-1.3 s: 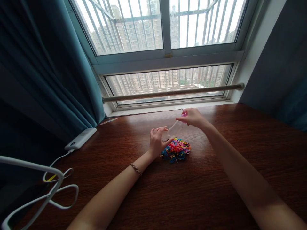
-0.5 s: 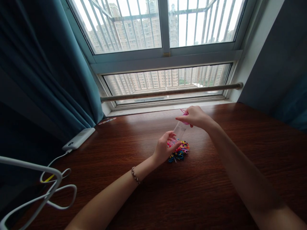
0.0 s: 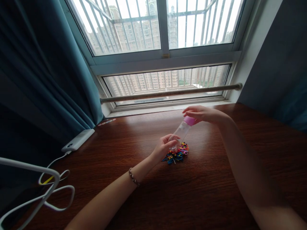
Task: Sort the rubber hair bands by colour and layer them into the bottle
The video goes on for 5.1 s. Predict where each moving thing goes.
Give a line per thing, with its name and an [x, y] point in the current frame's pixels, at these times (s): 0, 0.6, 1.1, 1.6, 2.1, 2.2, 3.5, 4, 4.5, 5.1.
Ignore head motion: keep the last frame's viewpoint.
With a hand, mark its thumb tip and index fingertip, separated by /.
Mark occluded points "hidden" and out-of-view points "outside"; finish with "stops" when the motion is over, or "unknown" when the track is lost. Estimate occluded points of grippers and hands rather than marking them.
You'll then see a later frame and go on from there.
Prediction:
clear plastic bottle: [179, 134] [171, 132] [173, 133] [171, 131] [173, 127] [175, 126] [199, 134] stops
pink bottle cap with loop: [189, 120] [187, 117] [186, 120] [191, 113] [184, 125] [187, 124] [206, 133] [208, 133] [216, 140] [214, 141]
left hand: [177, 141]/[180, 139] [164, 130]/[173, 140] [165, 131]/[175, 136] [163, 131]/[172, 138] [166, 132]/[177, 132] [170, 132]/[179, 136] [165, 151]/[166, 152] [165, 152]/[166, 153] [165, 153]/[167, 153] [164, 150]/[165, 150]
right hand: [186, 116]/[184, 118] [188, 127]/[181, 118] [181, 118]/[184, 123] [189, 120]/[185, 111] [176, 132]/[172, 127] [177, 131]/[175, 126] [196, 139]/[198, 135] [202, 143]/[202, 135] [210, 146]/[207, 135] [208, 147]/[206, 131]

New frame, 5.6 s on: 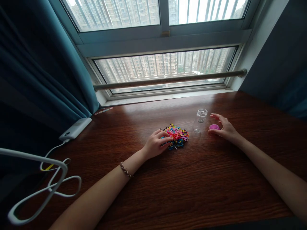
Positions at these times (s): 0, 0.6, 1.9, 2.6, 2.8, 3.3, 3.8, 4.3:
black hair band: hidden hidden hidden hidden hidden [175, 160] [176, 167] [176, 167]
left hand: [170, 144]/[174, 140] [168, 139]/[169, 139] [179, 168]/[179, 168] [158, 132]/[163, 131] [158, 132]/[163, 131] [160, 135]/[164, 132] [160, 134]/[164, 132] [160, 132]/[161, 130]
right hand: [210, 129]/[212, 115] [180, 141]/[175, 138] [183, 138]/[180, 139] [181, 142]/[175, 139] [182, 141]/[176, 139] [179, 159]/[174, 159] [179, 151]/[174, 150] [181, 144]/[175, 142]

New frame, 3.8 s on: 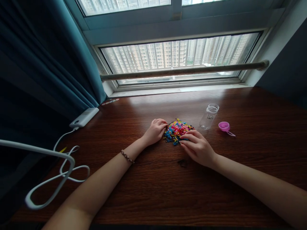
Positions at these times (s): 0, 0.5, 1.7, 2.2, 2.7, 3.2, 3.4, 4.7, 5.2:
black hair band: [169, 124] [167, 124] [178, 168] [178, 168] [178, 168] [178, 168] [178, 168] hidden hidden
black hair band: hidden hidden [179, 150] [175, 161] [175, 161] hidden hidden hidden hidden
left hand: [165, 128]/[170, 126] [166, 126]/[166, 124] [165, 144]/[167, 144] [165, 144]/[170, 142] [165, 143]/[168, 143] [172, 162]/[176, 161] [174, 164]/[177, 163] [175, 166]/[178, 164] [169, 150]/[175, 142]
right hand: [184, 147]/[180, 146] [187, 140]/[181, 137] [185, 153]/[180, 151] [191, 133]/[188, 127] [192, 133]/[186, 128] [195, 131]/[188, 126] [194, 131]/[187, 126] [189, 143]/[184, 143] [194, 134]/[188, 131]

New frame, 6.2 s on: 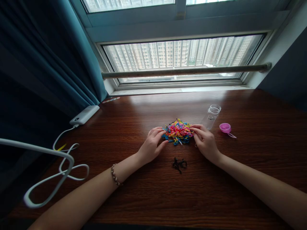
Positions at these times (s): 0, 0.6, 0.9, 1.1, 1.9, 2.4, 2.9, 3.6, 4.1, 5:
pile of multicoloured hair bands: [178, 132] [178, 132] [178, 132] [178, 132] [176, 132] [184, 134] [181, 131] [178, 132] [177, 131] [179, 131]
black hair band: hidden [156, 132] [155, 133] [155, 133] [174, 159] hidden hidden hidden hidden hidden
black hair band: hidden hidden [187, 137] [186, 148] hidden hidden hidden hidden hidden hidden
left hand: [167, 142]/[168, 133] [157, 133]/[158, 128] [156, 135]/[157, 130] [153, 133]/[153, 134] [174, 159]/[176, 159] [176, 135]/[183, 128] [172, 130]/[175, 129] [165, 127]/[169, 122] [168, 127]/[169, 128] [173, 131]/[175, 132]
right hand: [194, 133]/[188, 130] [192, 134]/[187, 133] [191, 137]/[187, 135] [189, 146]/[183, 143] [191, 135]/[186, 123] [195, 131]/[190, 123] [193, 133]/[185, 131] [192, 134]/[187, 134] [189, 136]/[183, 128] [190, 137]/[181, 132]

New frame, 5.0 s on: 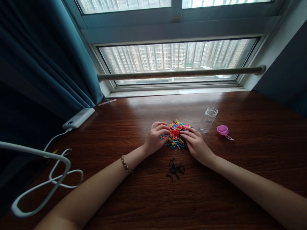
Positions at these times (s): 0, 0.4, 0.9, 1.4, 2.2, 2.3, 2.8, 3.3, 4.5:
left hand: [170, 135]/[172, 136] [177, 163]/[182, 167] [168, 135]/[169, 137] [171, 146]/[174, 144] [162, 127]/[164, 130] [162, 127]/[164, 130] [161, 125]/[160, 124] [165, 146]/[167, 143] [165, 130]/[165, 127]
right hand: [188, 141]/[179, 136] [193, 135]/[185, 130] [192, 145]/[184, 149] [187, 151]/[183, 153] [186, 150]/[179, 150] [187, 150]/[179, 148] [186, 146]/[184, 146] [185, 161]/[180, 159] [188, 139]/[186, 140]

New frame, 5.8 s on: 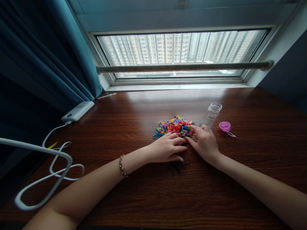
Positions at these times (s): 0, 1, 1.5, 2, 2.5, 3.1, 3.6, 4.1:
left hand: [184, 161]/[189, 151] [170, 128]/[171, 126] [179, 157]/[181, 157] [168, 131]/[175, 122] [163, 123]/[165, 119] [163, 123]/[166, 121] [165, 128]/[170, 126] [163, 130]/[169, 134]
right hand: [189, 136]/[188, 127] [186, 142]/[180, 137] [189, 136]/[185, 135] [182, 157]/[178, 156] [185, 143]/[179, 140] [185, 138]/[183, 136] [189, 135]/[186, 127] [190, 135]/[185, 127]

